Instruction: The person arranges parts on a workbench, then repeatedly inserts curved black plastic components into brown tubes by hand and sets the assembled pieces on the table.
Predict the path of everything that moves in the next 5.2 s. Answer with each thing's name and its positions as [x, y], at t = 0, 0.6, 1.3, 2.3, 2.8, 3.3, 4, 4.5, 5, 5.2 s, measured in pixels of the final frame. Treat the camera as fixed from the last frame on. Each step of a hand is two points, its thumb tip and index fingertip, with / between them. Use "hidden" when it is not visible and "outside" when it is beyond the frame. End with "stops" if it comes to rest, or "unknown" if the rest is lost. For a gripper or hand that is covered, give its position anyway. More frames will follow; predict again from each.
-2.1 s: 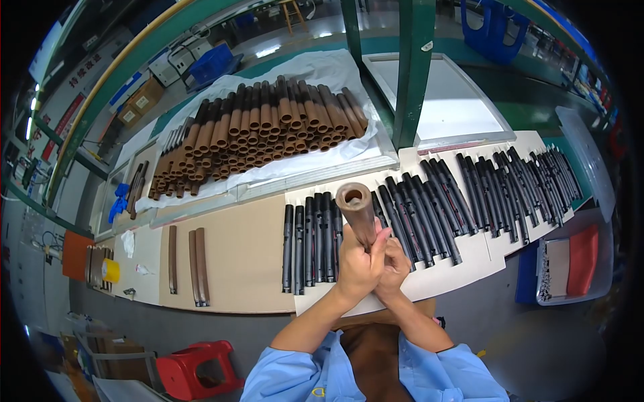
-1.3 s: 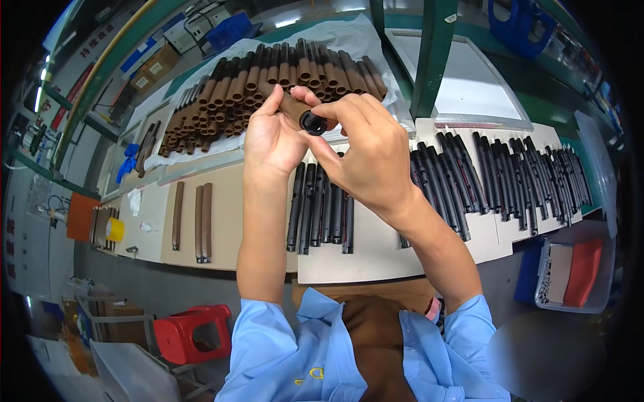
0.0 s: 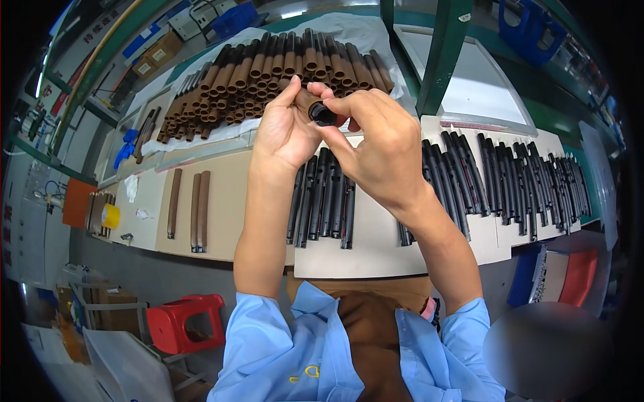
brown tube with black insert: [309, 104] [277, 144] [187, 209] hidden hidden [189, 210] stops
brown tube: hidden hidden hidden [291, 43] [277, 129] [268, 244] [273, 222] [291, 222] [299, 213] [304, 203]
black plastic component with white tip: [401, 191] [401, 191] [401, 191] [401, 191] [388, 189] [391, 193] [316, 226] [327, 223] [330, 214] [335, 209]
left hand: [291, 73]/[307, 85] [271, 132]/[290, 145] [189, 194]/[178, 193] [283, 44]/[283, 60] [262, 225]/[278, 216] [302, 251]/[307, 239] [305, 222]/[308, 202] [318, 221]/[327, 203] [334, 214]/[331, 198] [338, 208]/[335, 195]
right hand: [327, 132]/[338, 112] [335, 209]/[344, 173] [408, 223]/[416, 215] [399, 238]/[412, 221] [398, 229]/[402, 219] [400, 227]/[408, 218] [343, 278]/[360, 260] [358, 275]/[372, 259] [358, 268]/[373, 253] [362, 261]/[375, 248]

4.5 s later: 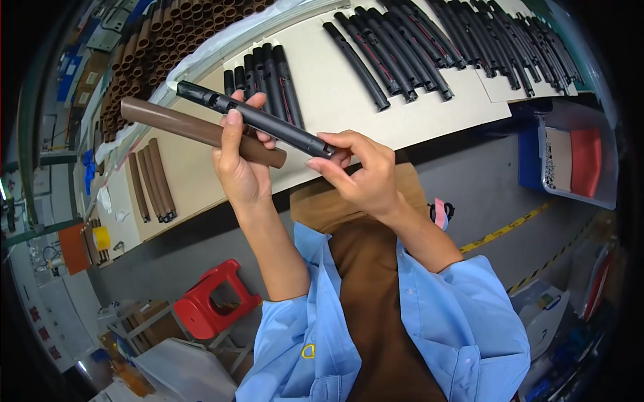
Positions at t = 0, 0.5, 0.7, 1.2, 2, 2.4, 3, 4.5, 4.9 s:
brown tube: [203, 131] [206, 116] [212, 104] [141, 127] [158, 113] [163, 121] [160, 116] [337, 121] [324, 108]
black plastic component with white tip: [254, 118] [252, 106] [259, 100] [289, 102] [279, 130] [271, 137] [254, 132] hidden hidden
left hand: [230, 113]/[242, 94] [244, 97]/[244, 87] [248, 88]/[250, 83] [128, 127]/[141, 109] [138, 103]/[149, 98] [147, 111]/[158, 95] [133, 110]/[150, 101] [358, 105]/[318, 68] [346, 105]/[309, 74]
right hand: [311, 163]/[322, 137] [311, 156]/[319, 127] [314, 145]/[321, 122] [358, 144]/[361, 121] [357, 165]/[364, 135] [349, 170]/[355, 140] [326, 164]/[326, 133] [329, 138]/[349, 124] [331, 138]/[344, 127]

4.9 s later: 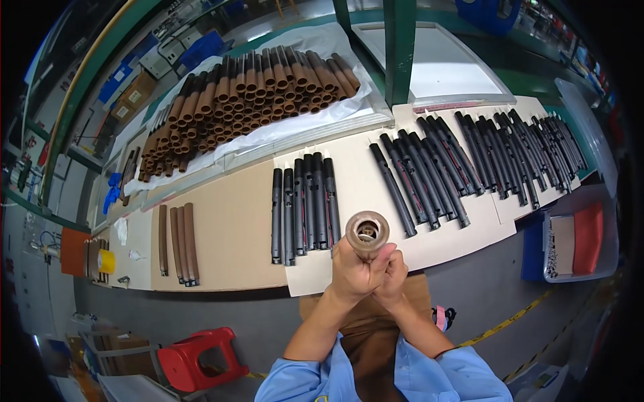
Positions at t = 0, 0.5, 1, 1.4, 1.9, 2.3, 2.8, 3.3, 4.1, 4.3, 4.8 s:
brown tube: [367, 239] [257, 192] [255, 201] [255, 203] [256, 204] [258, 204] [193, 235] [194, 236] hidden hidden hidden
black plastic component with white tip: hidden [302, 226] [272, 211] [274, 211] [280, 208] [283, 209] hidden hidden hidden hidden hidden
left hand: [389, 246]/[367, 218] [240, 169]/[262, 159] [244, 167]/[257, 178] [243, 169]/[257, 180] [246, 170]/[260, 183] [250, 170]/[262, 182] [205, 229]/[202, 226] [201, 238]/[185, 233] [238, 76]/[225, 76] [238, 78]/[222, 78] [221, 72]/[206, 78]
right hand: [365, 259]/[377, 252] [299, 240]/[312, 221] [271, 231]/[277, 210] [270, 232]/[278, 212] [272, 228]/[281, 208] [274, 227]/[283, 210] [369, 235]/[376, 214] [368, 235]/[371, 224] [368, 234]/[372, 227] stops

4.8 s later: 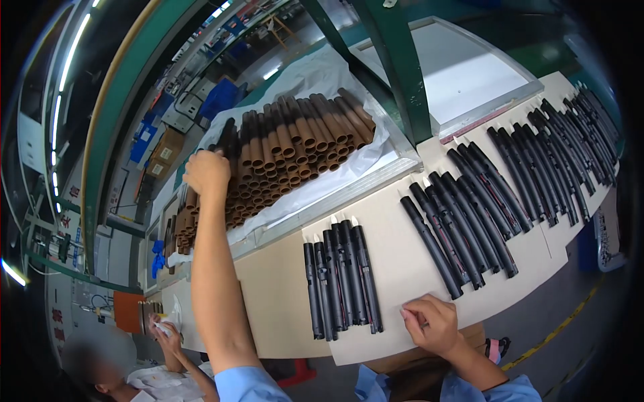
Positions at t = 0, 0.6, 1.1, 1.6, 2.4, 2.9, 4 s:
brown tube: [197, 183] [277, 347] [327, 274] [408, 274] [312, 295] [291, 321] [275, 333]
black plastic component with white tip: [313, 290] [313, 290] [318, 276] [370, 268] [371, 278] [363, 278] [309, 317]
black plastic component with white tip: [324, 291] [324, 291] [351, 277] [379, 259] [383, 265] [375, 263] [383, 261]
black plastic component with white tip: [334, 280] [334, 280] [359, 268] [387, 253] [396, 258] [387, 256] [390, 259]
bunch of black plastic components: [348, 273] [348, 273] [355, 272] [405, 244] [415, 245] stops
black plastic component with white tip: [368, 278] [368, 278] [385, 277] [417, 250] [426, 264] [426, 264] hidden
left hand: [220, 153]/[208, 162] [295, 343]/[304, 342] [332, 304]/[321, 292] [384, 303]/[380, 280] [340, 318]/[336, 294] [309, 324]/[320, 314] [289, 328]/[293, 308]
right hand: [406, 312]/[409, 308] [370, 349]/[369, 325] [384, 340]/[389, 322] [396, 329]/[404, 310] [379, 340]/[384, 320] [377, 327]/[374, 311] [350, 360]/[354, 344]

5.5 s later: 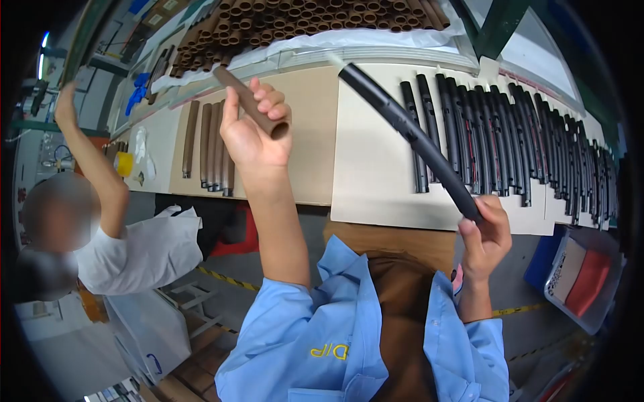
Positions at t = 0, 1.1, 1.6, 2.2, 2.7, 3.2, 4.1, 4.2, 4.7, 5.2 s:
brown tube: [251, 102] [275, 76] [292, 64] [402, 136] [392, 130] [367, 122] [320, 35] [325, 39] [332, 43] [334, 45]
black plastic component with white tip: [416, 137] [389, 152] [374, 129] hidden hidden hidden [336, 67] [338, 67] [344, 63] [352, 64]
left hand: [236, 89]/[256, 83] [257, 58]/[267, 62] [297, 49]/[309, 48] [424, 146]/[408, 127] [415, 141]/[399, 124] [402, 139]/[387, 125] [291, 17]/[315, 21] [293, 21]/[315, 23] [301, 24]/[319, 31] [308, 23]/[324, 32]
right hand: [458, 224]/[475, 205] [454, 217]/[475, 198] [430, 199]/[447, 183] [382, 166]/[396, 160] [378, 165]/[394, 159] [377, 165]/[390, 158] [352, 89]/[363, 57] [354, 87]/[365, 56] [356, 81]/[371, 54] [360, 81]/[376, 59]

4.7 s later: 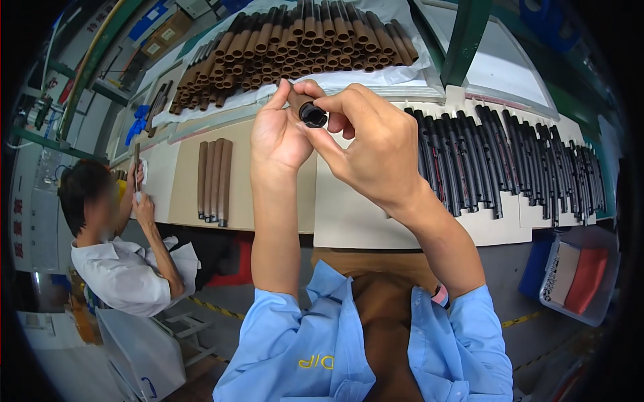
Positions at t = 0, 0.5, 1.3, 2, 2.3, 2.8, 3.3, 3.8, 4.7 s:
brown tube with black insert: [201, 180] [201, 180] [201, 180] [201, 180] [196, 178] [182, 173] [185, 145] [185, 145] hidden
brown tube: [224, 182] [224, 182] [224, 182] [224, 182] [218, 168] [199, 168] [201, 158] [201, 158] hidden
brown tube: [301, 103] [303, 103] [299, 102] [239, 168] [227, 172] [207, 168] [208, 165] [208, 165] hidden
black plastic component with white tip: [378, 171] [378, 171] [378, 171] [378, 171] [378, 171] [378, 171] [375, 167] [367, 161] [393, 163]
black plastic component with white tip: [400, 155] [400, 155] [400, 155] [400, 155] [400, 155] [400, 155] [400, 155] [384, 155] [407, 163]
brown tube with black insert: [208, 181] [208, 181] [208, 181] [208, 181] [205, 172] [188, 170] [190, 149] [190, 149] hidden
brown tube with black insert: [215, 180] [215, 180] [215, 180] [215, 180] [211, 167] [194, 169] [195, 155] [195, 155] hidden
brown tube: hidden hidden hidden hidden hidden hidden hidden [304, 11] [263, 128]
left hand: [281, 80]/[295, 87] [287, 79]/[299, 88] [287, 78]/[306, 85] [248, 178]/[234, 174] [236, 179]/[210, 172] [213, 180]/[183, 179] [282, 66]/[264, 62] [318, 20]/[307, 19] [245, 146]/[268, 140]
right hand: [319, 131]/[328, 111] [322, 130]/[331, 113] [322, 129]/[329, 109] [375, 210]/[380, 199] [375, 214]/[378, 202] [376, 214]/[380, 199] [384, 216]/[389, 196] [376, 212]/[386, 186] [445, 246]/[461, 231]

